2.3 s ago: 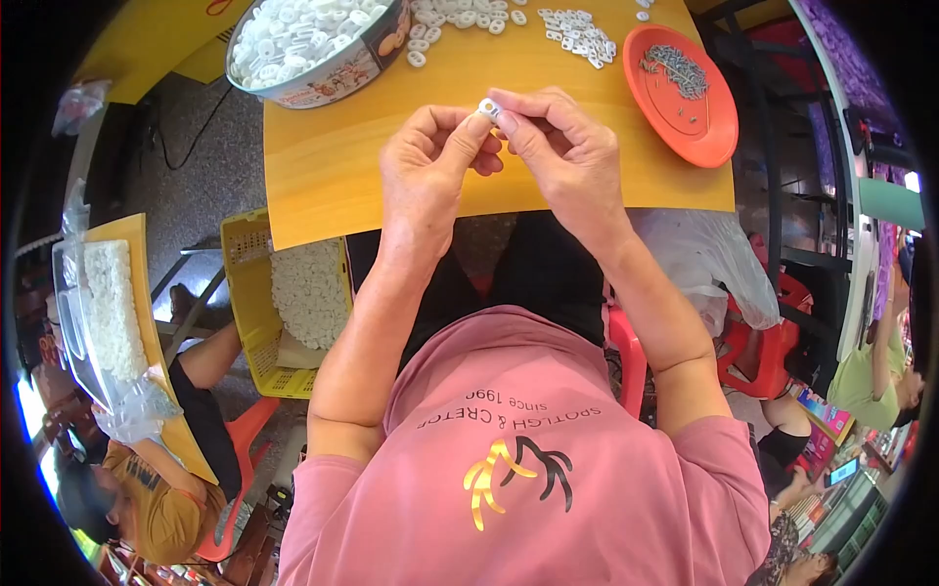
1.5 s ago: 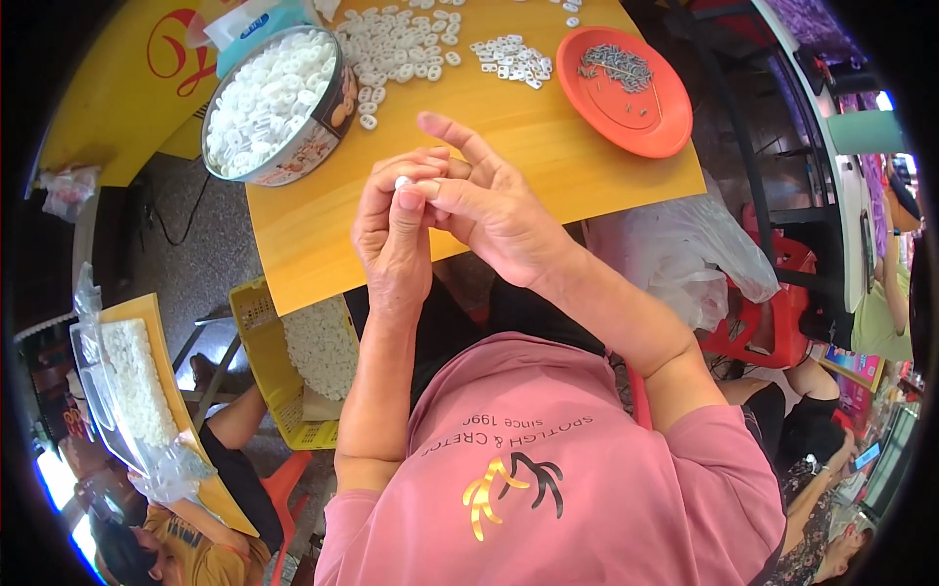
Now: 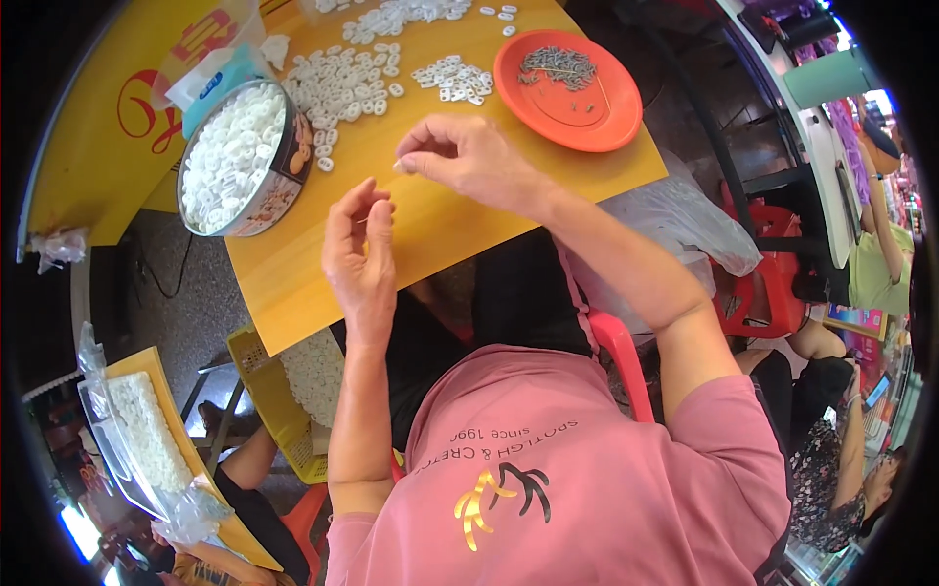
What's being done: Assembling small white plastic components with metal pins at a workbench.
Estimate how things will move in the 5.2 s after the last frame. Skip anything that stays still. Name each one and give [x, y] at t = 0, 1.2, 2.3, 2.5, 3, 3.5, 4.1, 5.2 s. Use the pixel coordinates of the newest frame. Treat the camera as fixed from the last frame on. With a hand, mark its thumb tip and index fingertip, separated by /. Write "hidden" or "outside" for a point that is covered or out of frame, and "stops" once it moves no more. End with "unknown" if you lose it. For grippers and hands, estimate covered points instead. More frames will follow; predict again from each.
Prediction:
white plastic insert: [399, 164] [420, 189] [422, 191] [422, 191] [422, 191] [421, 191] [405, 201] [315, 228]
small metal spring pin: hidden hidden [432, 189] [431, 189] [433, 187] hidden hidden [322, 222]
left hand: [380, 206]/[374, 181] [416, 195]/[417, 190] [418, 199]/[423, 195] unknown
right hand: [413, 163]/[412, 157] [545, 84]/[551, 79] [443, 174]/[436, 180] [440, 179]/[434, 182] [440, 177]/[439, 183] [432, 181]/[435, 185] [423, 196]/[430, 188] [332, 170]/[344, 152]

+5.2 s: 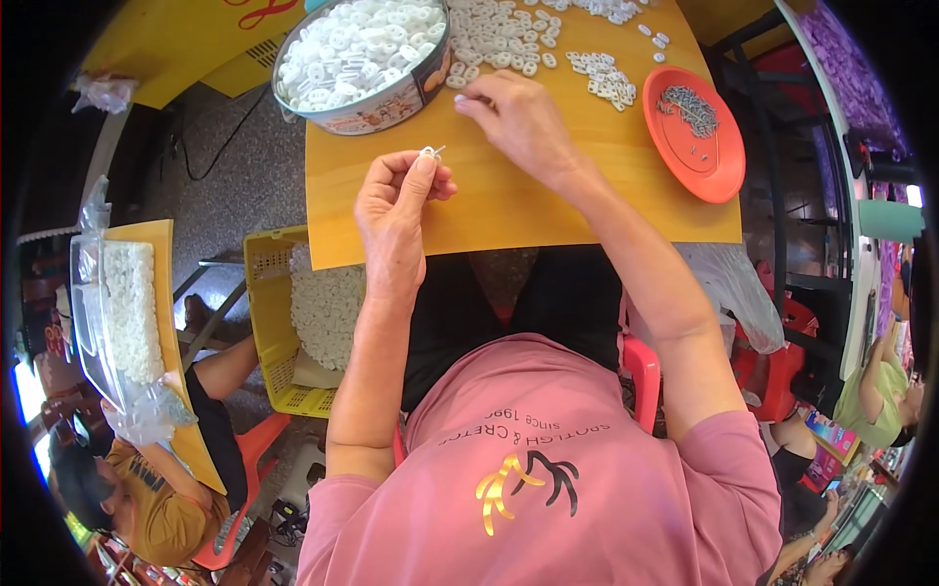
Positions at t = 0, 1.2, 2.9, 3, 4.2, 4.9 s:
white plastic insert: [428, 152] [523, 144] hidden hidden hidden hidden
white oval plastic shell: [461, 100] [534, 140] hidden hidden hidden hidden
left hand: [424, 157]/[429, 158] [526, 149]/[527, 155] [273, 295]/[257, 288] [274, 297]/[257, 290] [334, 264]/[319, 234] [385, 247]/[375, 214]
right hand: [458, 105]/[475, 93] [546, 148]/[535, 126] [698, 150]/[698, 143] [697, 151]/[698, 143] [704, 164]/[701, 154] [691, 169]/[690, 165]

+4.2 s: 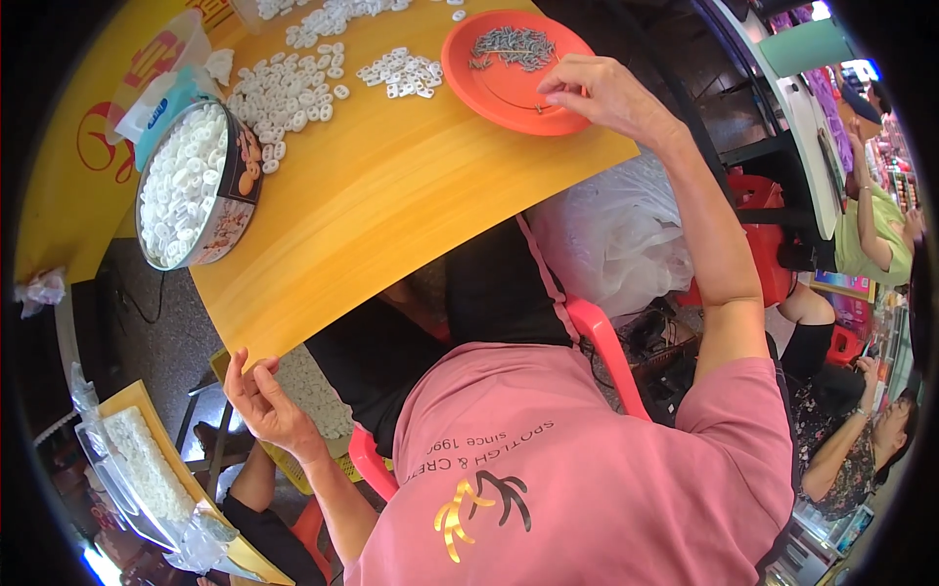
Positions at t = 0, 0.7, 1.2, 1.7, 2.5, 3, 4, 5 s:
small metal spring pin: [538, 110] [534, 111] [530, 112] [538, 94] [553, 61] [547, 57] [550, 50] hidden
left hand: [258, 372]/[235, 354] [282, 343]/[260, 321] [366, 249]/[353, 217] [430, 182]/[429, 149] [548, 70]/[540, 60] [547, 59]/[543, 63] [548, 57]/[542, 56] [480, 57]/[473, 51]
right hand: [556, 96]/[550, 87] [544, 109]/[542, 105] [548, 103]/[543, 98] [538, 97]/[537, 88] [572, 61]/[552, 53] [563, 67]/[553, 54] [564, 59]/[551, 56] [570, 51]/[562, 49]

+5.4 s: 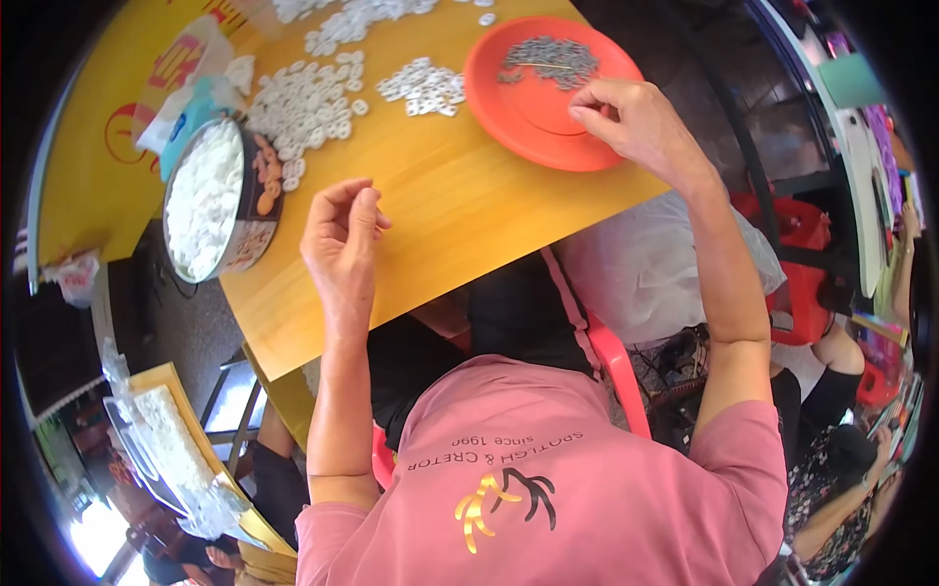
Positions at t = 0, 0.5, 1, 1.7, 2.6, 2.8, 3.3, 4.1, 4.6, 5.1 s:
white plastic insert: hidden hidden hidden [396, 138] [417, 203] [434, 196] [425, 192] [394, 219] [386, 230] [393, 232]
left hand: [370, 193]/[368, 182] [369, 218]/[368, 209] unknown
right hand: [581, 111]/[583, 106] [451, 95]/[453, 93] [419, 112]/[423, 105] [405, 137]/[401, 129] [434, 196]/[432, 189] [525, 141]/[523, 134] [565, 120]/[573, 115] [412, 206]/[406, 201] [404, 214]/[400, 208] [403, 226]/[410, 222]

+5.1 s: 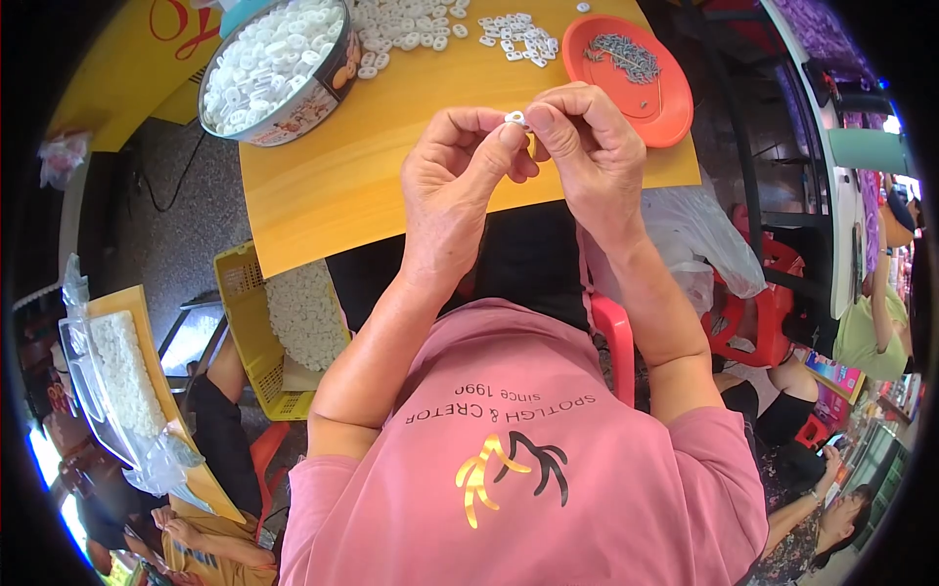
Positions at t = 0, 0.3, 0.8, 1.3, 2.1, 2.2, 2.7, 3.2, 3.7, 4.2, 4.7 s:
white plastic insert: [515, 119] [499, 118] [481, 117] [427, 100] [444, 92] [449, 91] [469, 94] [469, 97] [467, 101] [466, 102] hidden
small metal spring pin: [527, 123] [501, 114] [465, 103] [436, 96] [455, 87] [460, 85] [480, 94] [480, 92] hidden hidden hidden
white oval plastic shell: hidden hidden hidden hidden [483, 56] [487, 58] [493, 83] [492, 83] [479, 90] [474, 96] [415, 140]
left hand: [511, 128]/[509, 124] [501, 123]/[499, 125] [481, 123]/[480, 126] [425, 105]/[428, 106] [438, 97]/[441, 99] [442, 96]/[445, 97] [465, 100]/[465, 99] [464, 104]/[464, 102] [464, 107]/[463, 108] [466, 111]/[466, 109] [416, 149]/[448, 130]
right hand: [536, 112]/[536, 115] [516, 112]/[519, 119] [496, 113]/[511, 113] [468, 39]/[473, 39] [499, 48]/[483, 50] [503, 50]/[485, 53] [512, 76]/[484, 65] [515, 81]/[490, 64] [497, 93]/[487, 77] [490, 101]/[479, 87] [444, 132]/[433, 74]

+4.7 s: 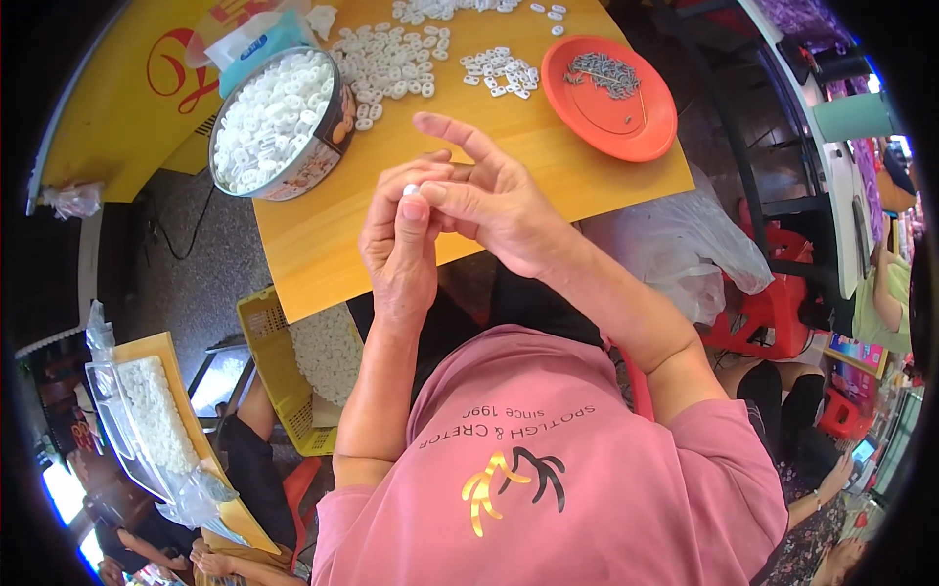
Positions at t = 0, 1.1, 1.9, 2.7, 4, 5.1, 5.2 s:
white plastic insert: hidden [481, 110] [493, 171] [481, 173] stops
left hand: [413, 200]/[441, 178] [287, 304]/[257, 287] [487, 172]/[489, 167] [472, 173]/[474, 166] [476, 177]/[480, 168] stops
right hand: [437, 182]/[422, 125] [493, 106]/[500, 100] [542, 158]/[543, 150] [633, 114]/[635, 110] [609, 118]/[612, 114] [506, 156]/[488, 152] [506, 156]/[489, 153]

